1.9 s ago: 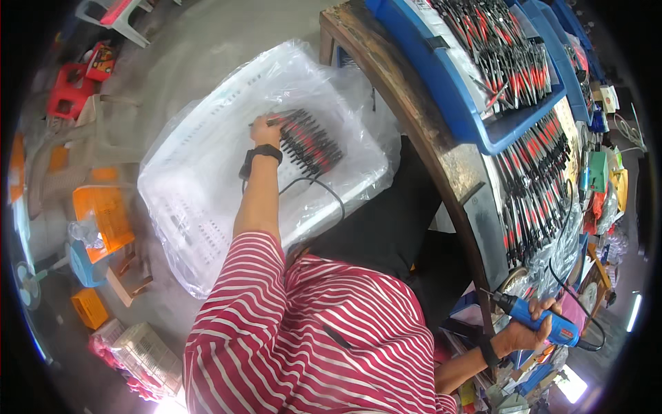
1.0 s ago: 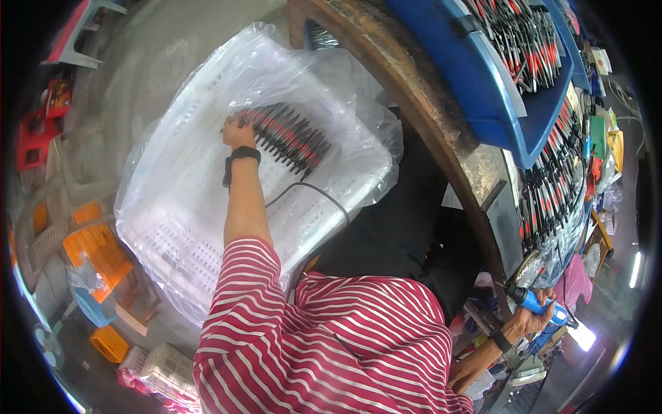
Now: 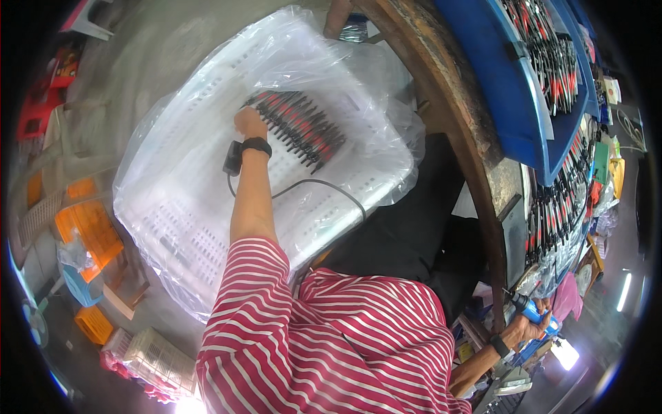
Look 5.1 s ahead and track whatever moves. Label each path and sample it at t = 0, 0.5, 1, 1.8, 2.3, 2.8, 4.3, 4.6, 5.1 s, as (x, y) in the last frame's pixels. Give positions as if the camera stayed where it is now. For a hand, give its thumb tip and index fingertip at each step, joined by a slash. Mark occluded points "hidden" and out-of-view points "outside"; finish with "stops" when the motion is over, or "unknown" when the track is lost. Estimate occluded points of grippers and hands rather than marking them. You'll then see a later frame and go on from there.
blue electric screwdriver: (536, 315) (536, 309) (536, 309) (540, 310) (544, 318) (546, 319) (552, 329) (559, 326) (567, 327)
black and red drawing compass: (259, 98) (257, 100) (258, 98) (262, 98) (272, 97) (272, 97) hidden hidden hidden
black and red drawing compass: hidden hidden hidden hidden hidden (528, 245) (535, 257) (496, 262) (494, 262)
left hand: (255, 110)/(252, 109) (243, 108)/(243, 107) (247, 112)/(247, 111) (251, 106)/(255, 107) (255, 113)/(246, 102) (331, 117)/(324, 92) (533, 268)/(541, 257) (506, 271)/(509, 254) (502, 273)/(505, 256)
right hand: (550, 313)/(549, 308) (551, 308)/(550, 305) (551, 307)/(550, 303) (554, 307)/(552, 304) (551, 316)/(553, 308) (550, 320)/(558, 308) (555, 323)/(563, 312) (563, 312)/(568, 306) (570, 309)/(577, 304)

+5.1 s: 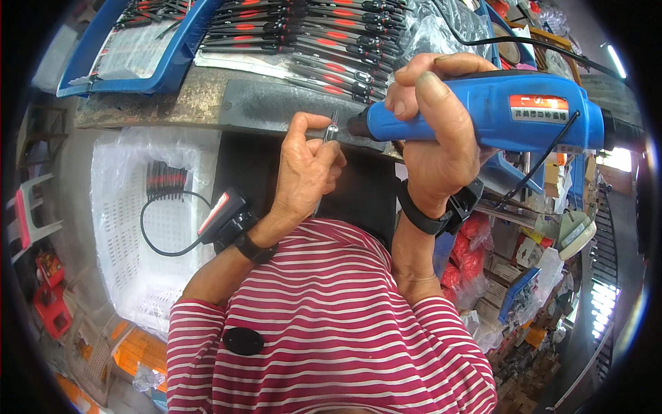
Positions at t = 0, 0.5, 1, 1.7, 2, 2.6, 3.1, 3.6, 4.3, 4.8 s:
blue electric screwdriver: (481, 111) (474, 107) (469, 101) (450, 68) (451, 70) (458, 81) (448, 77) (423, 51) (432, 61) (505, 152)
black and red drawing compass: (328, 143) (330, 143) (330, 145) (330, 140) (330, 139) (331, 142) (331, 142) (331, 141) (331, 143) (304, 162)
left hand: (339, 144)/(329, 125) (340, 145)/(331, 127) (338, 146)/(331, 129) (337, 142)/(330, 129) (339, 143)/(330, 128) (340, 144)/(329, 127) (338, 144)/(332, 127) (338, 139)/(331, 127) (339, 141)/(330, 127) (303, 132)/(308, 125)
right hand: (421, 78)/(443, 55) (416, 80)/(428, 50) (428, 82)/(429, 54) (371, 77)/(359, 65) (368, 79)/(357, 69) (375, 73)/(362, 58) (363, 76)/(346, 60) (343, 58)/(345, 62) (342, 63)/(348, 41) (493, 130)/(494, 97)

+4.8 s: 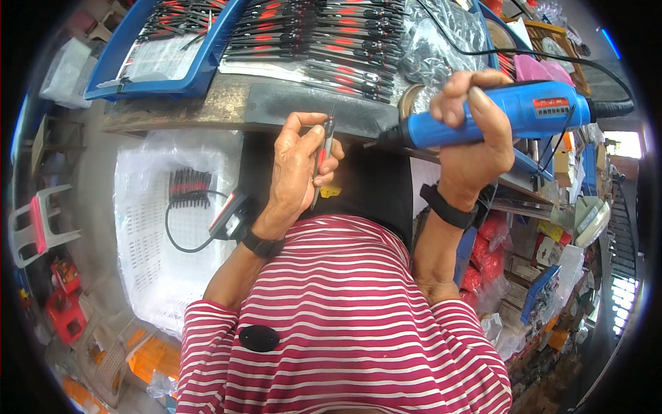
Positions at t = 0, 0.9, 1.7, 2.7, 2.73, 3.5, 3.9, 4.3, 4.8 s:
blue electric screwdriver: (494, 116) (475, 132) (466, 134) (452, 132) (452, 132) (448, 132) (426, 122) (361, 128) (357, 127)
black and red drawing compass: (323, 155) (298, 158) (293, 155) (294, 161) (294, 161) (291, 161) (299, 148) (302, 132) (312, 139)
left hand: (320, 126)/(324, 121) (288, 125)/(308, 136) (286, 130)/(298, 117) (288, 134)/(299, 128) (288, 135)/(300, 128) (281, 131)/(298, 127) (291, 124)/(304, 108) (294, 118)/(302, 102) (317, 141)/(315, 126)
right hand: (480, 99)/(477, 72) (466, 123)/(464, 96) (453, 125)/(454, 99) (436, 122)/(438, 98) (435, 121)/(438, 98) (432, 122)/(435, 96) (378, 134)/(387, 114) (322, 157)/(323, 130) (327, 159)/(329, 145)

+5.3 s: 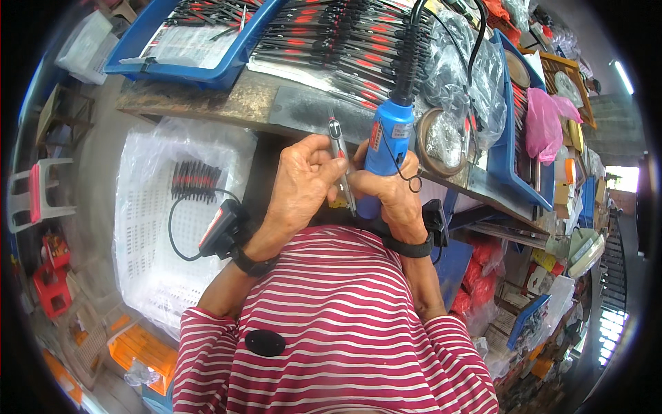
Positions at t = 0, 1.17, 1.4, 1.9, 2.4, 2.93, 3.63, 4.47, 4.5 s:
blue electric screwdriver: (387, 148) (395, 155) (389, 159) (398, 163) (411, 165) (418, 161) (413, 158) (433, 166) (437, 166)
black and red drawing compass: (341, 160) (347, 168) (339, 174) (184, 169) (171, 188) (184, 183) (182, 186) (170, 176) (170, 176)
left hand: (346, 161)/(347, 152) (345, 159)/(345, 143) (327, 144)/(335, 139) (168, 172)/(174, 167) (167, 195)/(170, 197) (182, 186)/(183, 188) (182, 196)/(183, 195) (174, 188)/(169, 184) (173, 186)/(168, 181)
right hand: (356, 175)/(358, 164) (360, 182)/(366, 168) (357, 189)/(363, 170) (372, 186)/(375, 159) (388, 183)/(397, 156) (405, 172)/(413, 147) (404, 169)/(407, 143) (428, 174)/(431, 144) (431, 174)/(434, 143)

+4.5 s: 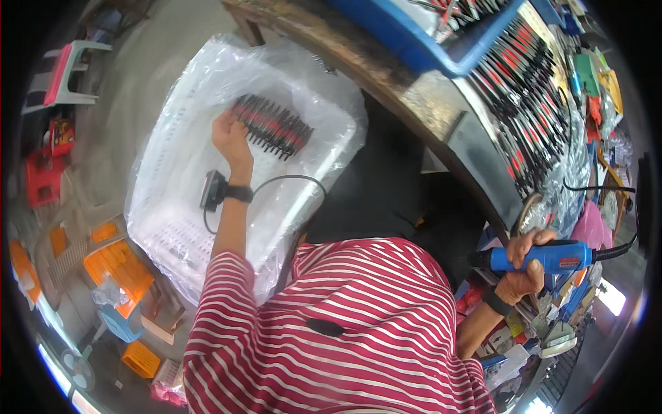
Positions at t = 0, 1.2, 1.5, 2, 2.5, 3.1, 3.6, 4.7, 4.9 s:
blue electric screwdriver: (538, 258) (559, 266) (558, 262) (564, 265) (581, 262) (588, 247) (593, 251) (585, 256) (586, 255)
black and red drawing compass: hidden hidden hidden (516, 167) (483, 215) (474, 214) stops
left hand: (238, 120)/(233, 112) (512, 172)/(522, 173) (507, 172)/(519, 171) (526, 178)/(537, 177) (510, 208)/(505, 191) (491, 208)/(490, 190) (493, 209)/(490, 194) (489, 195)/(490, 189) (491, 196)/(490, 192)
right hand: (535, 264)/(542, 237) (542, 255)/(550, 238) (542, 253)/(551, 236) (551, 255)/(560, 237) (574, 246)/(576, 237) (581, 224)/(589, 213) (585, 230)/(595, 218) (578, 234)/(591, 225) (580, 234)/(592, 223)

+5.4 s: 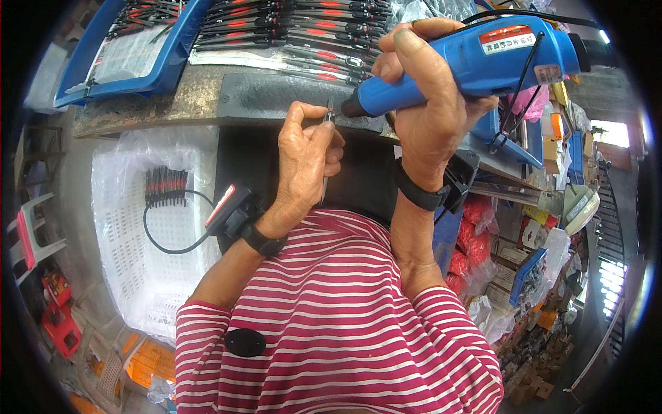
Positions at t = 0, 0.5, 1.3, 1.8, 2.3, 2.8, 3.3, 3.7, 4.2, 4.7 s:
blue electric screwdriver: (463, 64) (459, 60) (450, 58) (432, 42) (435, 48) (445, 51) (438, 47) (425, 38) (386, 32) (509, 98)
black and red drawing compass: (328, 143) (327, 141) (329, 134) (326, 134) (327, 132) (328, 132) (327, 130) (327, 134) (329, 133) (319, 125)
left hand: (333, 124)/(327, 114) (336, 124)/(321, 114) (336, 125)/(317, 114) (334, 124)/(314, 111) (334, 125)/(314, 111) (334, 124)/(316, 112) (334, 123)/(317, 111) (332, 125)/(313, 112) (334, 123)/(313, 110) (326, 115)/(319, 99)
right hand: (408, 47)/(422, 19) (401, 46)/(413, 16) (376, 63)/(356, 43) (354, 53)/(350, 51) (361, 53)/(353, 52) (358, 66)/(349, 50) (361, 58)/(341, 49) (344, 46)/(352, 38) (324, 44)/(328, 36) (444, 73)/(449, 47)

